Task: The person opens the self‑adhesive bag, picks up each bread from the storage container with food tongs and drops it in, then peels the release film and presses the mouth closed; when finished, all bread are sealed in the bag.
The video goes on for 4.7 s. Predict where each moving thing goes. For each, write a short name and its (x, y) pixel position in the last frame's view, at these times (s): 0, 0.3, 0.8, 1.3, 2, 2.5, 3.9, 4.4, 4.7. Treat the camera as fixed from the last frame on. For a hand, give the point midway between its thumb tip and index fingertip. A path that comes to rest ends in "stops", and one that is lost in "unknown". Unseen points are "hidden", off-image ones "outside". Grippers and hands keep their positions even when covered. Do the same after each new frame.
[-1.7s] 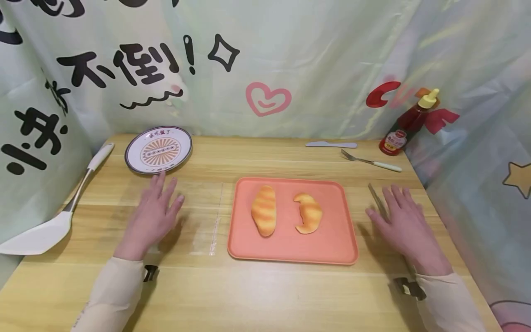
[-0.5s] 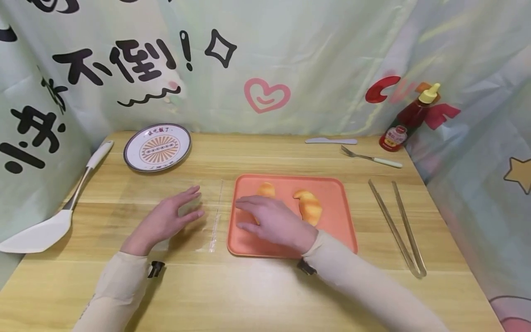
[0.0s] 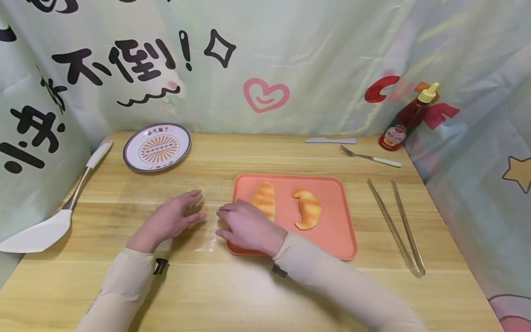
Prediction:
left hand: (206, 206) (207, 208) (209, 213) (208, 213) (201, 203) (197, 198) (188, 191) stops

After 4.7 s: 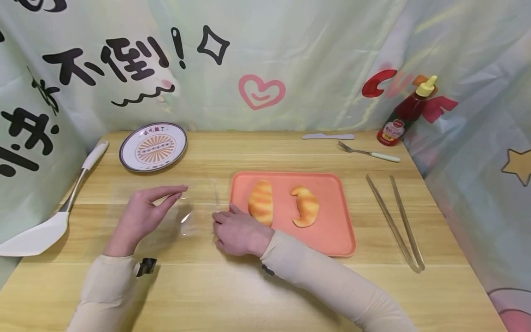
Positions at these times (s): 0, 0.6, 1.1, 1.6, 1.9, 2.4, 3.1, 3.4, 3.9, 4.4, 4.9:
metal food tongs: (397, 223) (397, 223) (397, 223) (397, 223) (397, 223) (397, 223) (391, 220) (391, 220) (387, 205) (382, 196) (365, 210)
right hand: (218, 234) (221, 222) (260, 198) (316, 186) (345, 185) (388, 196) (402, 231) (405, 233) (415, 219) (407, 212) (386, 226)

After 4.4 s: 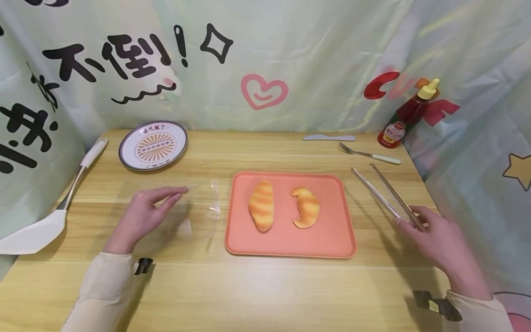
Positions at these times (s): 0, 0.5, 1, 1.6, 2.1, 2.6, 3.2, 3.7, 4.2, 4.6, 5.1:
metal food tongs: (390, 198) (375, 212) (357, 226) (356, 227) (358, 226) (356, 221) (346, 213) (326, 209) (311, 207) (298, 207) (281, 208)
crescent-shaped croissant: (308, 207) (308, 207) (308, 207) (308, 207) (309, 206) (303, 208) (290, 205) (273, 205) (258, 207) (253, 211) (236, 215)
right hand: (408, 215) (387, 228) (372, 238) (367, 239) (371, 237) (374, 229) (363, 217) (345, 209) (329, 204) (322, 206) (305, 206)

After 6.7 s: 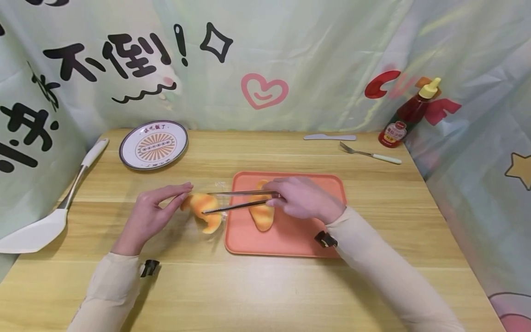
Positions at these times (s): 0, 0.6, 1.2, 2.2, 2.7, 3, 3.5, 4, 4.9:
metal food tongs: (242, 199) (232, 200) (224, 203) (211, 201) (209, 204) (209, 205) (225, 201) (243, 196) (285, 191)
crescent-shaped croissant: (204, 209) (198, 210) (191, 212) (180, 219) stops
right hand: (268, 201) (259, 202) (250, 207) (235, 203) (228, 204) (228, 204) (240, 203) (265, 199) (308, 202)

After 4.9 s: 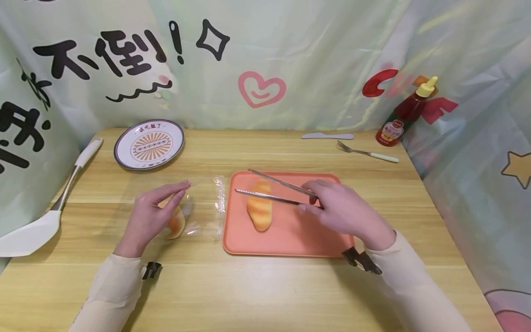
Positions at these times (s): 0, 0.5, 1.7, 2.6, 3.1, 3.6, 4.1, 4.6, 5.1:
metal food tongs: (284, 191) (297, 195) (307, 225) (300, 233) (301, 227) (306, 222) (309, 216) (304, 213) (290, 214)
oblong striped bread roll: (260, 205) (260, 205) (260, 205) (260, 205) (259, 205) (259, 206) (258, 204) (251, 205) (238, 213)
right hand: (306, 201) (321, 211) (329, 243) (321, 252) (327, 242) (333, 231) (338, 222) (334, 215) (322, 212)

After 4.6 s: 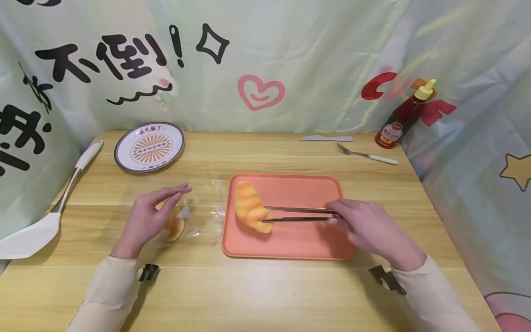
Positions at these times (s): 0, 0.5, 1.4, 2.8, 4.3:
metal food tongs: (303, 215) (289, 216) (271, 212) (243, 204) (224, 200)
oblong striped bread roll: (251, 207) (237, 215) (219, 218) (198, 214) (186, 212)
right hand: (333, 217) (321, 214) (299, 206) (272, 199) (253, 197)

